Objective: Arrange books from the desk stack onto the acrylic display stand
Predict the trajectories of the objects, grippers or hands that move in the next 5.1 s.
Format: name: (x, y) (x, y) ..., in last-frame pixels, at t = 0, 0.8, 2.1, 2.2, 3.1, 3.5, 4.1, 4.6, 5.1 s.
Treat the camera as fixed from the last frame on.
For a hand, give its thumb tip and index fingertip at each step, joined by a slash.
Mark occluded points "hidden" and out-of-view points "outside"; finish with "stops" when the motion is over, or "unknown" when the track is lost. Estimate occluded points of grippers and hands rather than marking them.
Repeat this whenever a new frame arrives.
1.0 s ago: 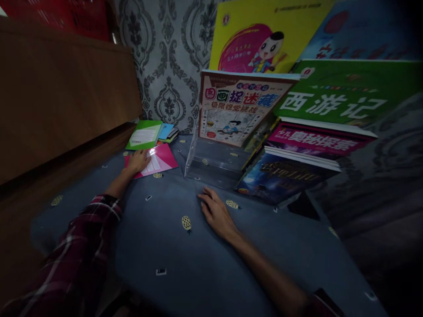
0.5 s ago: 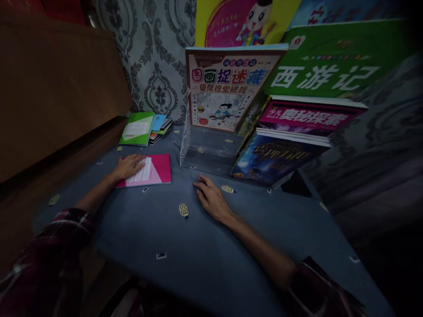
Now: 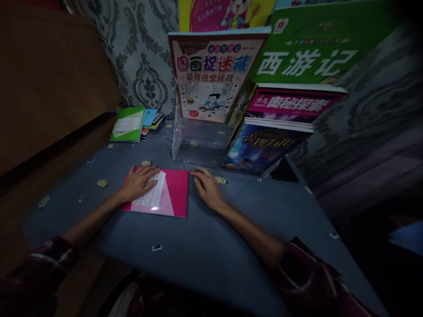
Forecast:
pink picture puzzle book: (157, 191) (194, 200) (235, 222) (233, 219) stops
left hand: (156, 180)/(160, 170) (188, 187)/(193, 178) (221, 203)/(227, 196) (214, 193)/(218, 191) (199, 182)/(209, 176) (203, 183)/(208, 181) (203, 185)/(207, 187) (194, 194)/(205, 187) (203, 193)/(207, 194)
right hand: (195, 179)/(187, 174) (198, 199)/(199, 183) (281, 217)/(279, 203) (295, 219)/(297, 206) (200, 203)/(197, 187) (200, 203)/(195, 187) (243, 212)/(248, 193) (245, 212)/(249, 193) (280, 203)/(263, 191)

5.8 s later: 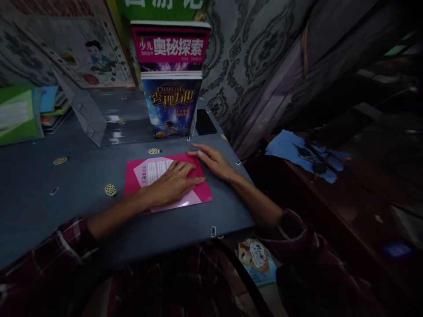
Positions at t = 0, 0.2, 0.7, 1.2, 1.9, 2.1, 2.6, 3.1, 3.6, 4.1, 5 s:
left hand: (196, 185)/(206, 182) (195, 198)/(211, 196) (161, 167)/(175, 166) (139, 159)/(143, 152) (138, 160)/(143, 152) (138, 160)/(143, 152) (138, 160)/(143, 152) (139, 160)/(144, 154) (186, 197)/(190, 184) (193, 200)/(194, 196) (192, 200)/(192, 201)
right hand: (196, 152)/(188, 145) (196, 151)/(189, 145) (192, 162)/(185, 155) (135, 188)/(120, 182) (138, 219)/(122, 219) (138, 217)/(122, 218) (156, 223)/(143, 205) (186, 188)/(179, 171) (194, 163)/(185, 154) (202, 167)/(193, 163) (210, 186)/(202, 182)

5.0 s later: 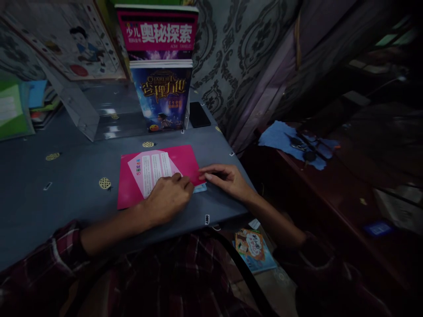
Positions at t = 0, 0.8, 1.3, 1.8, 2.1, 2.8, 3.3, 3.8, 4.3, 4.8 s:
pink picture puzzle book: (159, 174) (156, 167) (156, 167) (156, 167) (156, 168) (159, 169) (153, 167) (158, 145) (136, 183) (140, 183)
left hand: (186, 190)/(186, 191) (133, 198)/(139, 180) (129, 204)/(132, 201) (118, 205)/(127, 206) (132, 176)/(132, 170) (145, 166)/(140, 154) (137, 161)/(131, 155) (117, 133)/(124, 128) (113, 172)/(130, 161) (112, 162)/(121, 162)
right hand: (203, 175)/(196, 172) (195, 174)/(188, 172) (139, 200)/(131, 197) (142, 200)/(132, 198) (140, 201)/(134, 199) (173, 179)/(170, 164) (178, 163)/(181, 139) (190, 151)/(183, 147) (154, 214)/(144, 212) (123, 176)/(115, 163)

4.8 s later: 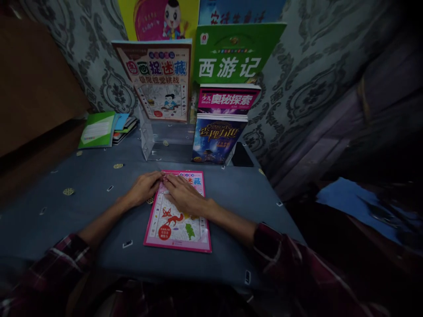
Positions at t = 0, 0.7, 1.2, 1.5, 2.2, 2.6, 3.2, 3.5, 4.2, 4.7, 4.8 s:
pink picture puzzle book: (180, 208) (180, 207) (180, 207) (180, 207) (175, 206) (168, 196) (169, 188) (169, 189) (170, 190) stops
left hand: (160, 181)/(165, 182) (181, 182)/(185, 178) (197, 202)/(204, 199) (200, 222)/(210, 218) (199, 246)/(200, 241) (184, 228)/(175, 229) (191, 207)/(189, 199) (198, 200)/(193, 195) (198, 198)/(192, 198) (161, 180)/(164, 174) (158, 182)/(160, 176)
right hand: (165, 196)/(161, 183) (201, 180)/(192, 173) (200, 182)/(192, 173) (201, 182)/(191, 173) (201, 185)/(193, 178) (202, 195)/(197, 191) (207, 193)/(199, 187) (209, 187)/(202, 182) (210, 187)/(202, 182) (202, 201)/(193, 194) (205, 199)/(195, 192)

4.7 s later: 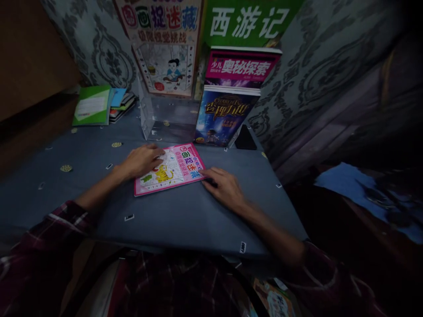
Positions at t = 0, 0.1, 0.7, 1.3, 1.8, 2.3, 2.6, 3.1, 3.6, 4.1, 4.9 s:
pink picture puzzle book: (170, 168) (170, 171) (180, 176) (181, 177) (181, 177) (182, 177) (179, 177) stops
left hand: (163, 159)/(166, 154) (159, 161)/(162, 155) (165, 177)/(165, 174) (187, 214)/(186, 205) (187, 209)/(188, 206) (166, 191)/(169, 190) (151, 184)/(158, 183) (148, 187)/(157, 181) (148, 187)/(157, 182) (174, 155)/(177, 150) (176, 153)/(180, 148)
right hand: (205, 181)/(196, 173) (207, 179)/(197, 172) (210, 166)/(201, 161) (202, 207)/(187, 199) (204, 206)/(187, 200) (197, 227)/(186, 221) (193, 225)/(186, 220) (150, 230)/(141, 212) (179, 241)/(165, 222) (192, 180)/(184, 169) (207, 156)/(200, 153)

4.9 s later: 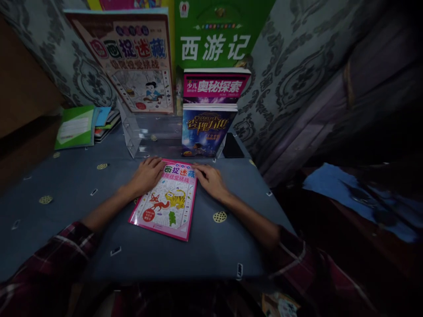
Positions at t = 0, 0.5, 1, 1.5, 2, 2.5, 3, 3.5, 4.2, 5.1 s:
pink picture puzzle book: (167, 195) (169, 196) (167, 195) (168, 198) (166, 199) (160, 174) (162, 171) (167, 170) (152, 156) (125, 42)
left hand: (163, 170)/(167, 164) (185, 201)/(196, 197) (176, 248)/(195, 254) (157, 185)/(158, 170) (152, 178)/(156, 175) (125, 152)/(135, 153) (124, 164)/(145, 166) (126, 168)/(145, 168) (121, 157)/(127, 162) (95, 56)/(97, 64)
right hand: (195, 171)/(187, 168) (194, 175)/(189, 166) (188, 181)/(187, 167) (176, 226)/(178, 195) (182, 222)/(182, 192) (183, 181)/(183, 174) (184, 187)/(181, 187) (183, 188)/(181, 185) (170, 172)/(169, 164) (151, 65)/(147, 47)

